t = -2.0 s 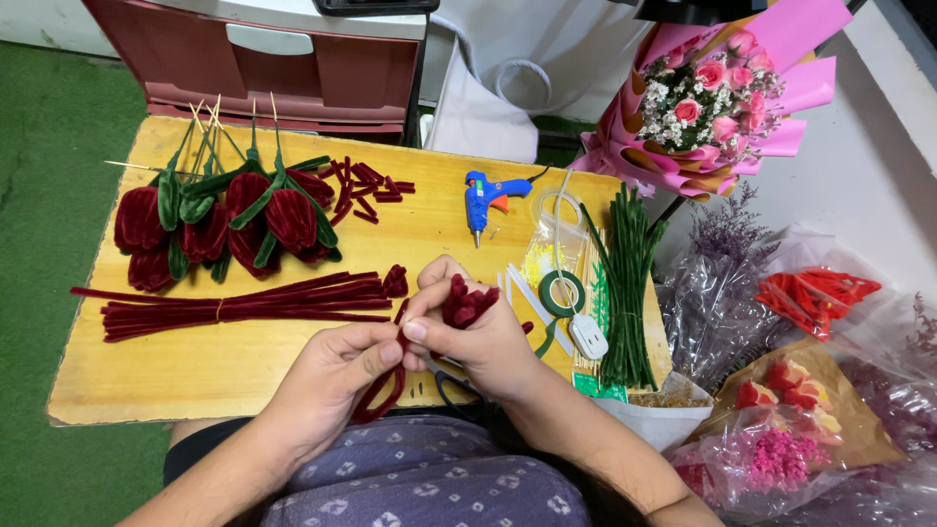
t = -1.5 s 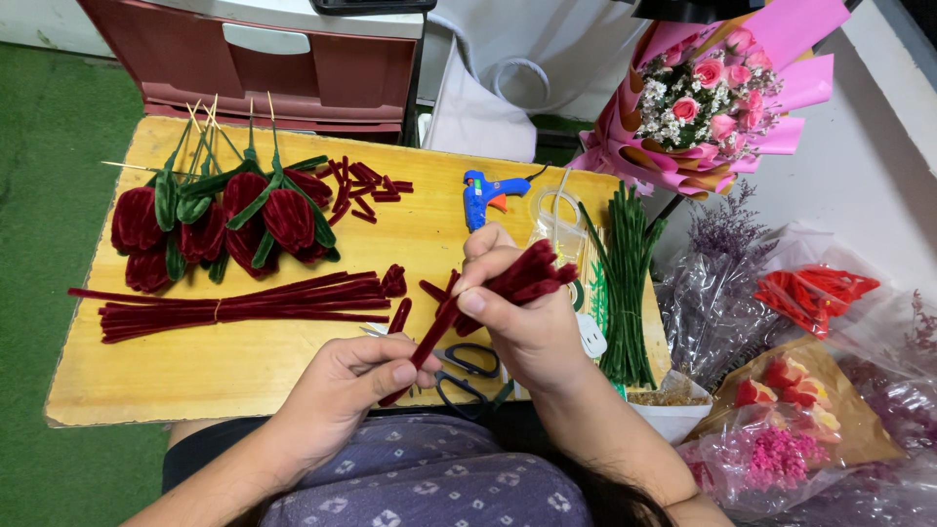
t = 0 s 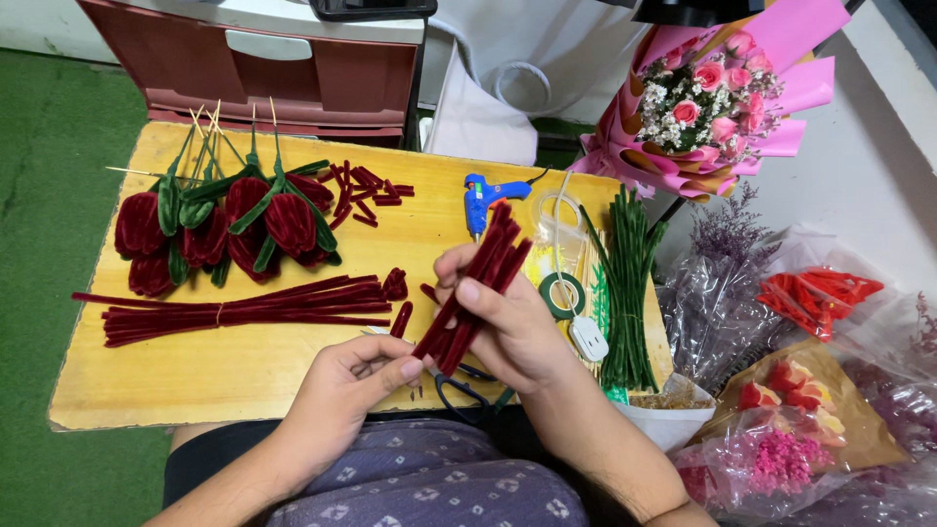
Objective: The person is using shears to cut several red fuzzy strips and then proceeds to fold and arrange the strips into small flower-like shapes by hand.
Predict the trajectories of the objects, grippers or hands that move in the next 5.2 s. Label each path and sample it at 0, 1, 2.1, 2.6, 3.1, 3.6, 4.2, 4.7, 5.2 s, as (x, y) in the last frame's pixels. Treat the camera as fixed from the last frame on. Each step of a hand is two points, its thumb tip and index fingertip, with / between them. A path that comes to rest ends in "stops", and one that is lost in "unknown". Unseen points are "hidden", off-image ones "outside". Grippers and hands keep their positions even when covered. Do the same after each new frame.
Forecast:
dark-handled shears: (444, 376) (432, 357) (467, 338) (430, 307) (432, 300) (440, 290) (445, 311) (436, 322) (438, 304)
bunch of red fuzzy strips: (471, 293) (309, 332) (353, 270) (364, 252) (377, 263) (380, 272) (371, 271) (372, 261) (381, 276)
left hand: (419, 365)/(427, 358) (304, 310)/(309, 282) (370, 260)/(371, 244) (382, 244)/(385, 240) (395, 263)/(397, 258) (399, 273)/(401, 268) (386, 258)/(392, 247) (387, 253)/(395, 252) (392, 284)/(390, 273)
right hand: (458, 285)/(449, 271) (462, 387)/(477, 363) (494, 396)/(453, 379) (454, 363)/(413, 358) (456, 355)/(409, 346) (465, 351)/(427, 347) (492, 392)/(439, 376) (482, 398)/(433, 388) (492, 385)/(415, 369)

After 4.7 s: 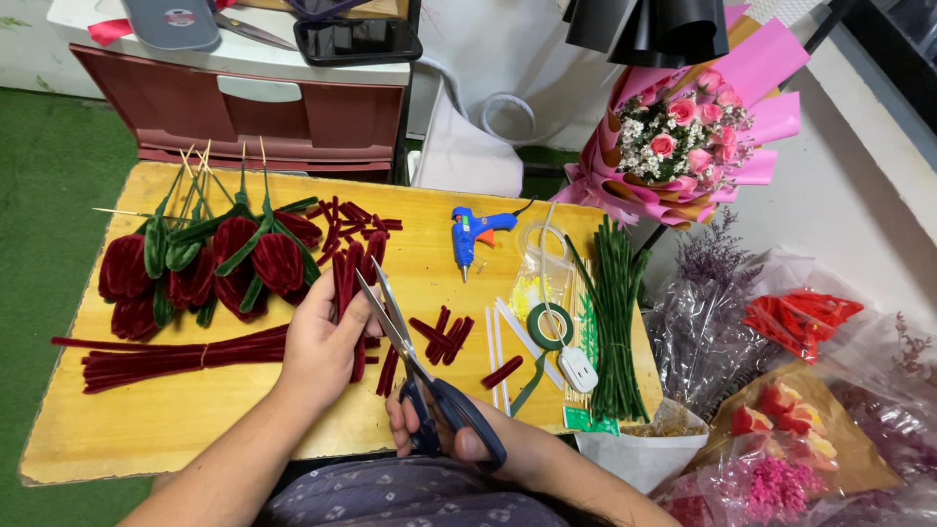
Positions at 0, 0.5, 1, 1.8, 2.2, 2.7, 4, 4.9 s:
dark-handled shears: (414, 369) (414, 351) (413, 365) (408, 375) (457, 366) (413, 353) (404, 324) (401, 334)
bunch of red fuzzy strips: (356, 300) (365, 313) (371, 329) (366, 333) (363, 313) (350, 318) (366, 302) (364, 316)
left hand: (370, 291)/(379, 290) (377, 321)/(375, 309) (368, 337)/(374, 334) (363, 338)/(377, 331) (380, 329)/(378, 308) (352, 305)/(366, 306) (381, 310)/(390, 326) (379, 323)/(388, 322)
right hand: (464, 442)/(416, 430) (473, 430)/(398, 411) (479, 467)/(382, 420) (473, 491)/(391, 434) (531, 502)/(422, 428) (466, 419)/(403, 417) (444, 387)/(388, 380) (440, 389)/(404, 392)

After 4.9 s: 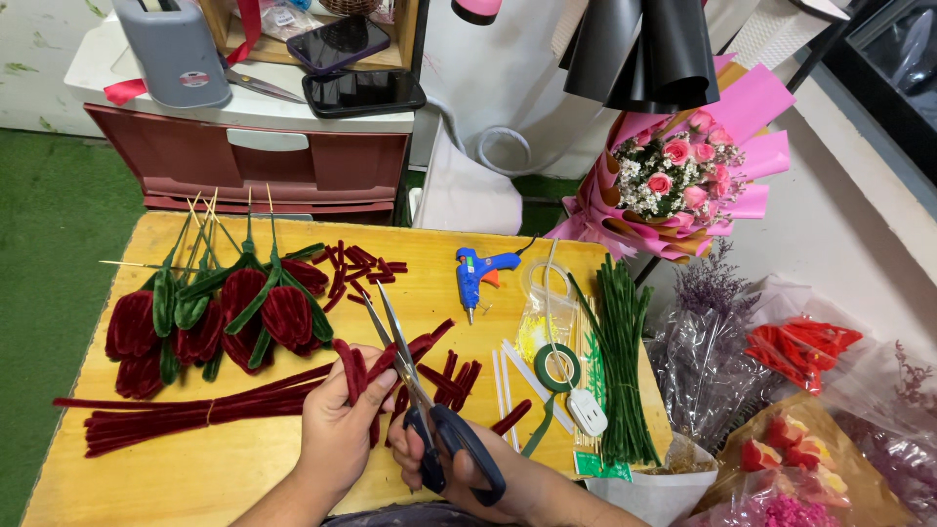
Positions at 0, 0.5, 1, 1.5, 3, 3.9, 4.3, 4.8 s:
dark-handled shears: (417, 395) (423, 413) (419, 420) (419, 401) (441, 446) (432, 431) (427, 436) (472, 399)
bunch of red fuzzy strips: (375, 369) (361, 365) (369, 369) (377, 376) (336, 401) (381, 423) (380, 427) (344, 386)
left hand: (390, 376)/(398, 374) (372, 357)/(385, 369) (384, 372)/(395, 380) (393, 379)/(390, 413) (365, 396)/(398, 410) (389, 435)/(419, 436) (388, 437)/(430, 419) (363, 402)/(379, 357)
right hand: (460, 457)/(419, 453) (492, 520)/(413, 473) (483, 508)/(410, 473) (487, 478)/(424, 461) (483, 490)/(448, 517) (533, 469)/(454, 501) (530, 472)/(463, 507) (525, 474)/(482, 471)

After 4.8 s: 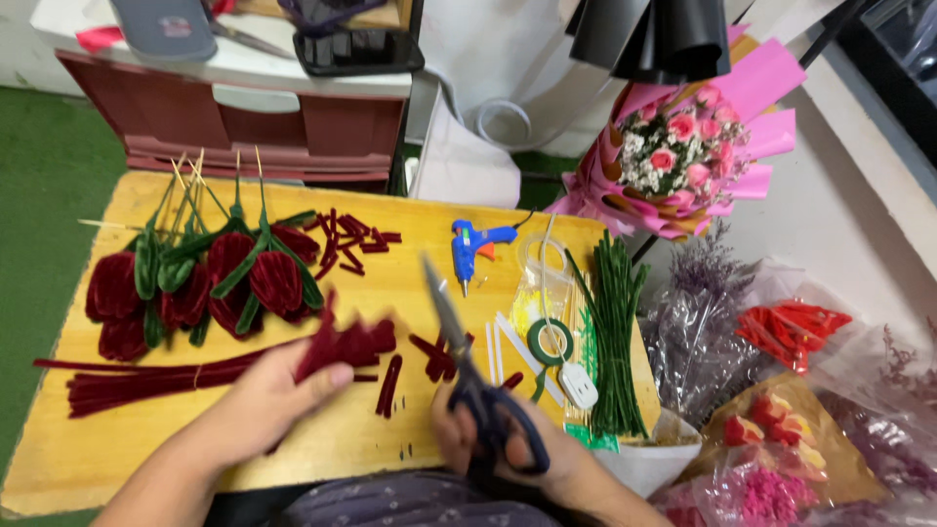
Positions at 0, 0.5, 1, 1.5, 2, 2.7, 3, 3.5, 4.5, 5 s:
dark-handled shears: (468, 369) (473, 363) (437, 431) (463, 385) (454, 403) (543, 340) (532, 348) (502, 390) stops
bunch of red fuzzy strips: (337, 354) (342, 369) (348, 385) (341, 391) (323, 451) (316, 451) (316, 454) outside stops
short red fuzzy strip: hidden hidden hidden hidden hidden hidden hidden (388, 396) (385, 434) (380, 473)
left hand: (356, 370)/(374, 326) (374, 367)/(374, 345) (373, 363)/(381, 354) (360, 385)/(363, 350) (340, 475)/(321, 374) (295, 435)/(300, 404) (289, 425)/(294, 417) (348, 422)/(360, 407) (313, 419)/(313, 388) (372, 444)/(375, 410)
right hand: (519, 445)/(476, 441) (480, 396)/(488, 390) (480, 452)/(465, 475) (491, 412)/(468, 428) (453, 421)/(453, 434) (571, 374)/(575, 353) (555, 374)/(559, 352) (444, 417)/(441, 385) (455, 461)/(460, 454) (402, 439)/(399, 428)

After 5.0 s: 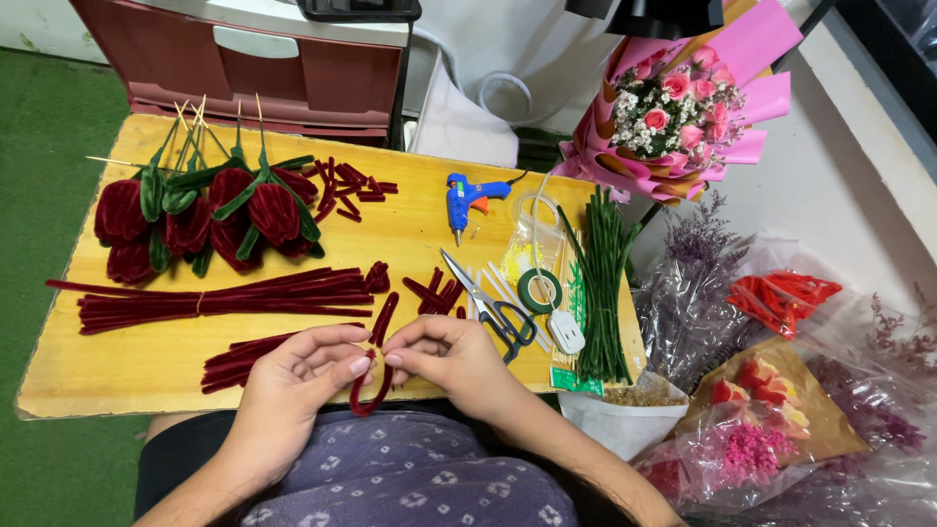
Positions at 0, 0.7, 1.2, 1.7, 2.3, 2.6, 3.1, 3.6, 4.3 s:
short red fuzzy strip: (369, 389) (368, 387) (378, 369) (399, 349) (394, 328) stops
short red fuzzy strip: hidden hidden hidden hidden hidden (345, 315) (365, 333) (348, 336) (366, 392)
left hand: (362, 364)/(366, 336) (368, 360)/(380, 339) (385, 366)/(406, 367) (391, 376)/(397, 389) (278, 352)/(278, 339) (292, 332)/(300, 318) (316, 346)/(326, 340) (283, 325)/(294, 308) (363, 375)/(375, 370)
right hand: (390, 359)/(387, 351) (379, 352)/(376, 350) (401, 332)/(397, 332) (421, 322)/(417, 319) (424, 313)/(424, 292) (401, 333)/(399, 301) (416, 335)/(414, 320) (409, 352)/(409, 348) (377, 361)/(376, 356)

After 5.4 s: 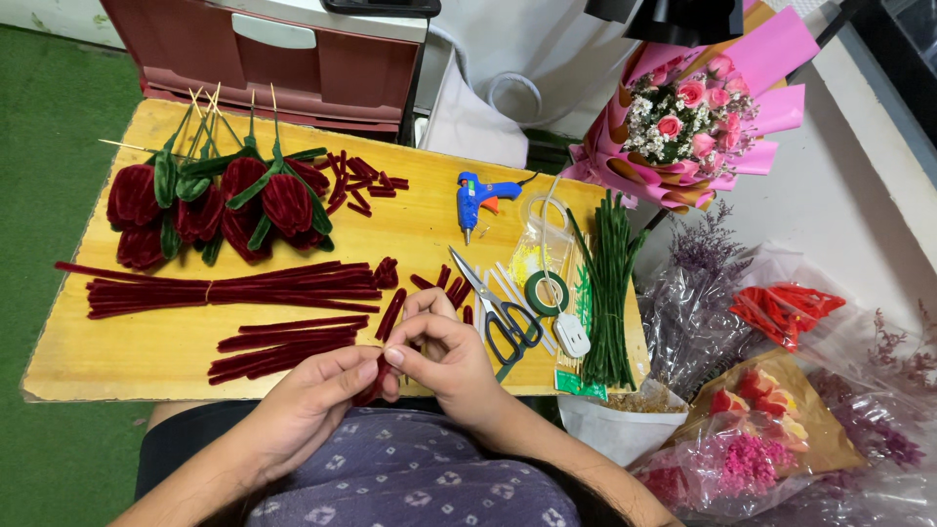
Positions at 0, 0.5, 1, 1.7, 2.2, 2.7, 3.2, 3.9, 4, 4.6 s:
short red fuzzy strip: (372, 384) (392, 364) (427, 315) hidden hidden (435, 294) stops
short red fuzzy strip: hidden hidden hidden (355, 304) (363, 301) (355, 315) (363, 350) (365, 375) (367, 374) (379, 366)
left hand: (375, 366)/(399, 369) (379, 383)/(397, 382) (292, 338)/(296, 321) (305, 328)/(309, 315) (306, 314)/(313, 299) (289, 304)/(300, 287) (346, 336)/(346, 291) (371, 348)/(368, 307) (374, 349)/(374, 311) (382, 347)/(407, 358)
right hand: (387, 353)/(389, 347) (410, 346)/(413, 341) (440, 303)/(444, 285) (397, 324)/(404, 284) (414, 303)/(416, 291) (413, 334)/(409, 322) (394, 333)/(392, 325) (383, 346)/(383, 336) (383, 347)/(385, 339) (401, 333)/(399, 333)

